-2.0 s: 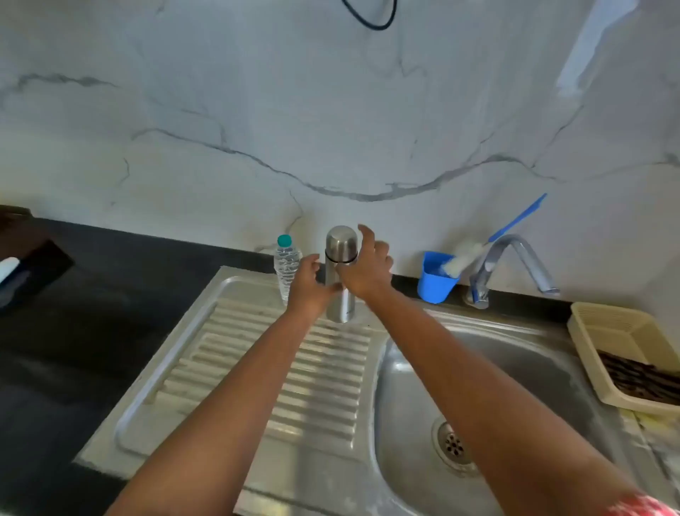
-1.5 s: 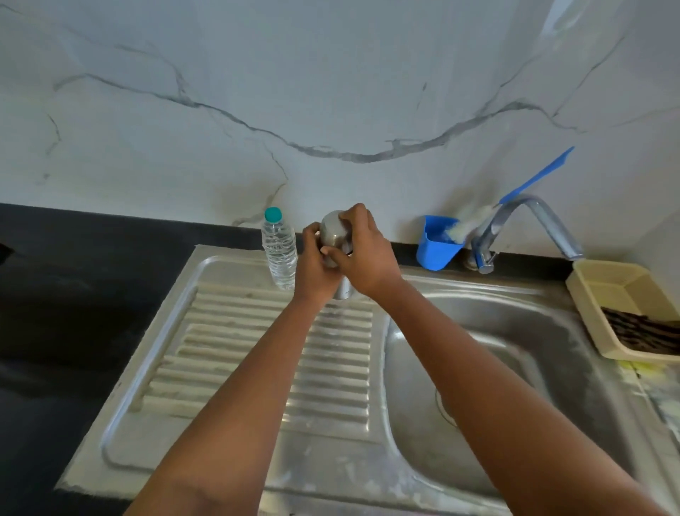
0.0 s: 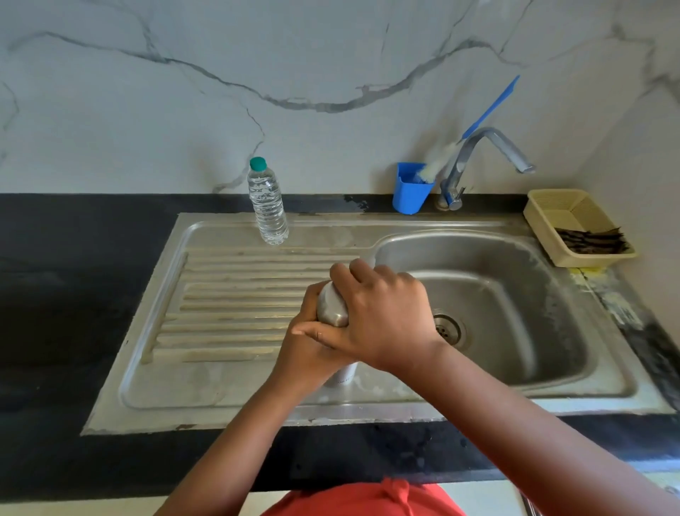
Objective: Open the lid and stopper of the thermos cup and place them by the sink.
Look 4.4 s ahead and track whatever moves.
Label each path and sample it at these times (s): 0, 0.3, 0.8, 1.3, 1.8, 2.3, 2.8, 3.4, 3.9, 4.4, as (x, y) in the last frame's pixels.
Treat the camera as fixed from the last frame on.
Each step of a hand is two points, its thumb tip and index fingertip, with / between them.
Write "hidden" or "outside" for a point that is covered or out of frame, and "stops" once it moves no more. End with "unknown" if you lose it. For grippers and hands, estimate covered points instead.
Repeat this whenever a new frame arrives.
steel thermos lid: (333, 304) (338, 305) (338, 308) (335, 310) (339, 315) (342, 315) (348, 231) hidden hidden hidden
left hand: (375, 341)/(347, 288) (367, 344)/(351, 295) (366, 351)/(358, 297) (365, 355)/(357, 298) (370, 350)/(353, 295) (371, 347)/(350, 296) (370, 347)/(349, 295) (368, 345)/(346, 292) (370, 344)/(351, 291) (364, 348)/(356, 303)
right hand: (296, 322)/(347, 288) (312, 316)/(342, 294) (318, 318)/(333, 276) (319, 316)/(334, 282) (337, 318)/(316, 289) (343, 332)/(303, 292) (338, 252)/(338, 196) (339, 312)/(330, 294) (311, 289)/(342, 292) (318, 320)/(346, 296)

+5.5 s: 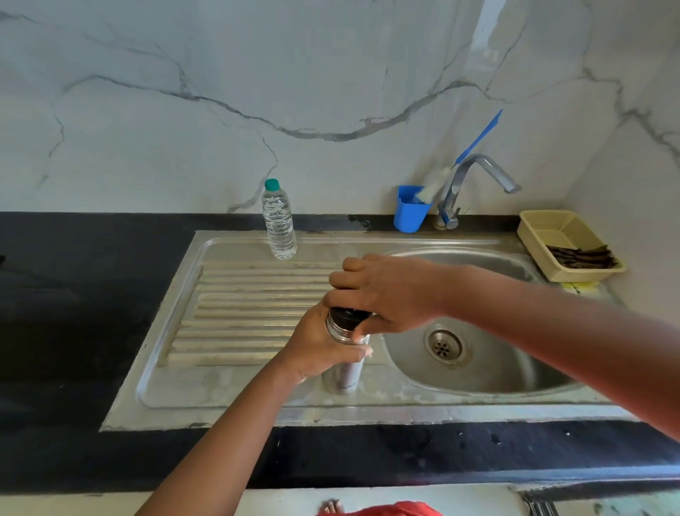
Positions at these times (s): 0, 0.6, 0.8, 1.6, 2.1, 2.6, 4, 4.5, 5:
stainless steel thermos body: (347, 364) (346, 363) (346, 364) (345, 357) (344, 361) (346, 345) (345, 341) (345, 339) (399, 328)
black thermos stopper: (348, 316) (344, 301) (342, 304) (346, 311) (343, 305) (351, 252) (342, 281) stops
left hand: (369, 353)/(360, 323) (363, 352)/(358, 313) (362, 352)/(356, 314) (368, 352)/(361, 301) (362, 351)/(359, 302) (368, 348)/(359, 299) (368, 348)/(355, 298) (370, 345)/(357, 299) (416, 316)/(398, 294)
right hand: (346, 329)/(325, 301) (327, 318)/(354, 276) (328, 320)/(336, 291) (346, 343)/(308, 294) (326, 335)/(320, 279) (340, 267)/(335, 232) (350, 272)/(351, 252) (341, 386)/(342, 315) (389, 333)/(394, 316)

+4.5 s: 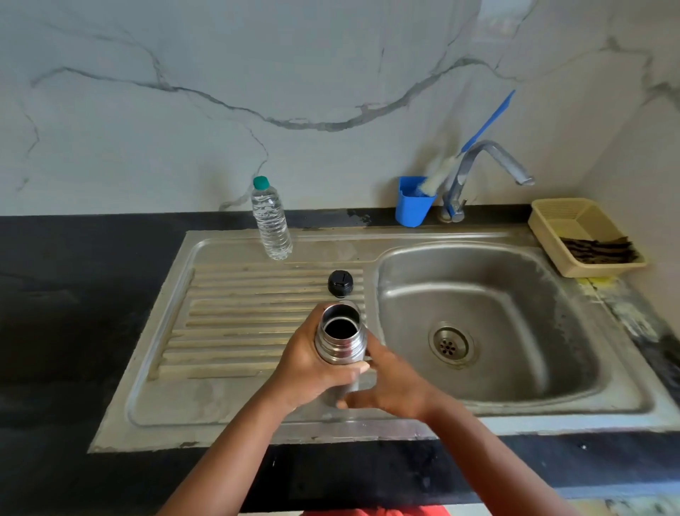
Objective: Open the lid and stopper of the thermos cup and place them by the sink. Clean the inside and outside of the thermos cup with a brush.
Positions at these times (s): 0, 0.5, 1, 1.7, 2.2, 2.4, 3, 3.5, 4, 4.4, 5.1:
stainless steel thermos body: (341, 359) (401, 342) (463, 350) (483, 356) (484, 356) (478, 356) (433, 301) (417, 300) stops
blue and white bottle brush: (456, 159) (456, 159) (456, 159) (456, 159) (456, 159) (456, 159) (456, 159) (454, 161) (463, 146) (469, 178) (472, 208)
left hand: (368, 366)/(353, 313) (419, 331)/(399, 303) (475, 357)/(453, 324) (495, 320)/(473, 332) (486, 321)/(470, 338) (487, 323)/(467, 336) (452, 323)/(425, 284) (442, 318)/(409, 290) (438, 312)/(403, 289) (443, 307)/(405, 286) (440, 298)/(407, 287)
right hand: (338, 407)/(338, 327) (390, 348)/(396, 326) (460, 336)/(448, 344) (486, 329)/(468, 354) (488, 325)/(463, 355) (481, 326)/(463, 353) (444, 274)/(438, 265) (483, 151)/(467, 130) (498, 118)/(489, 114) (509, 176)/(493, 158) (493, 222)/(490, 201)

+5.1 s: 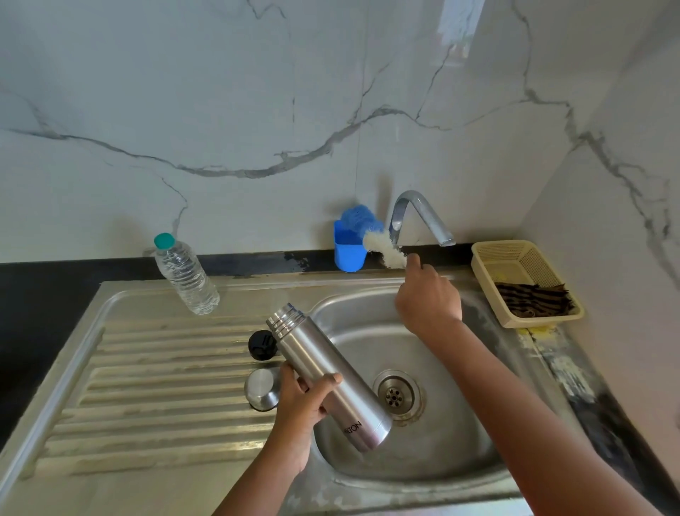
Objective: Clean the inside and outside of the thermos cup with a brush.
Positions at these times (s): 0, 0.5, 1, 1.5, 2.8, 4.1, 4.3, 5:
stainless steel thermos body: (329, 378) (334, 374) (331, 345) (361, 325) (343, 331) (335, 324) (336, 324) (338, 331)
blue and white bottle brush: (399, 262) (405, 269) (427, 269) (505, 296) (477, 356) (440, 361) (436, 355) (428, 343)
left hand: (343, 384)/(320, 359) (353, 369)/(324, 349) (356, 353)/(319, 321) (382, 339)/(353, 293) (337, 362)/(363, 313) (331, 354)/(363, 306) (334, 356)/(365, 308) (332, 365)/(364, 313)
right hand: (413, 285)/(411, 259) (426, 293)/(420, 265) (451, 288)/(443, 283) (546, 320)/(539, 322) (506, 355)/(501, 370) (457, 365)/(460, 385) (461, 362)/(456, 372) (457, 347)/(451, 352)

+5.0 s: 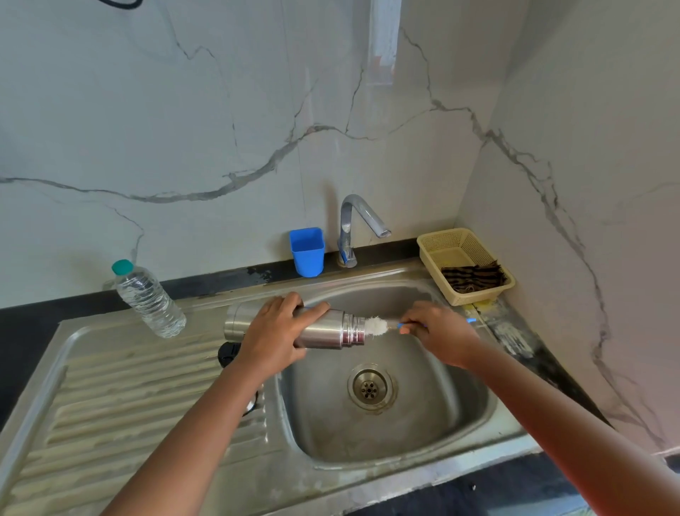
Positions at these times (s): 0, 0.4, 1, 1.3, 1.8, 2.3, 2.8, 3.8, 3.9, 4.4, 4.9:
stainless steel thermos body: (300, 327) (310, 332) (308, 335) (302, 336) (304, 337) (296, 342) (312, 344) (289, 338) (287, 339) (263, 327) (270, 320)
blue and white bottle brush: (382, 326) (384, 324) (380, 336) (384, 333) (378, 336) (381, 341) (384, 346) (383, 356) (385, 361) (394, 337) (407, 333)
left hand: (298, 359)/(320, 307) (306, 366)/(327, 311) (303, 370)/(327, 316) (300, 369)/(323, 315) (301, 369)/(323, 315) (293, 377)/(317, 322) (311, 377)/(334, 323) (280, 375)/(315, 322) (276, 374)/(314, 322) (254, 365)/(290, 311) (264, 357)/(298, 303)
right hand: (406, 323)/(401, 329) (401, 329)/(399, 326) (399, 347)/(391, 345) (408, 344)/(402, 341) (396, 346)/(390, 344) (406, 350)/(404, 348) (402, 356)/(395, 354) (407, 359)/(408, 373) (407, 360)/(412, 378) (428, 337)/(425, 346) (445, 335)/(444, 344)

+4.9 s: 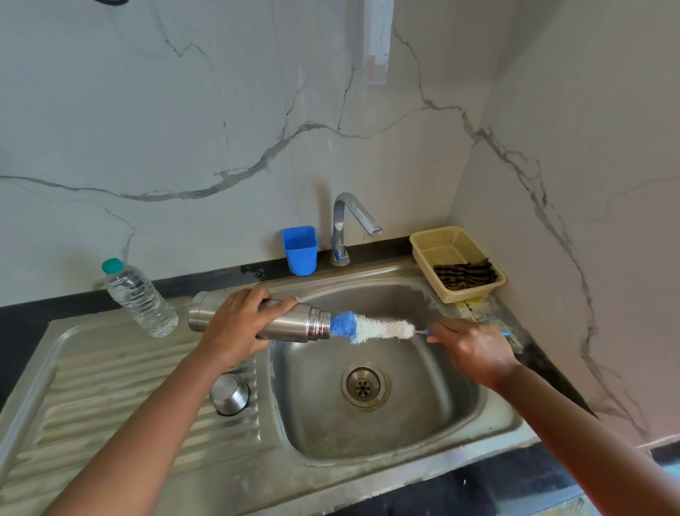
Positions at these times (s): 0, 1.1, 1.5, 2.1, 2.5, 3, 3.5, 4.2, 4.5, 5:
stainless steel thermos body: (262, 318) (267, 311) (287, 362) (300, 360) (297, 357) (306, 370) (305, 364) (317, 373) stops
blue and white bottle brush: (398, 330) (418, 347) (405, 317) (328, 235) (342, 228) (345, 255) (362, 347) (371, 352) (372, 355) (380, 353)
left hand: (256, 355)/(290, 301) (274, 342)/(288, 280) (307, 375)/(305, 320) (319, 376)/(304, 327) (319, 371)/(298, 327) (325, 363)/(301, 337) (309, 344)/(299, 341) (319, 350)/(314, 337) (308, 349)/(321, 348) (330, 355)/(311, 347)
right hand: (436, 332)/(435, 340) (452, 363)/(449, 369) (436, 334)/(422, 321) (348, 240)/(344, 234) (360, 239)/(358, 230) (368, 270)/(360, 264) (379, 361)/(391, 373) (390, 367)/(395, 373) (389, 384)/(395, 382) (400, 376)/(407, 378)

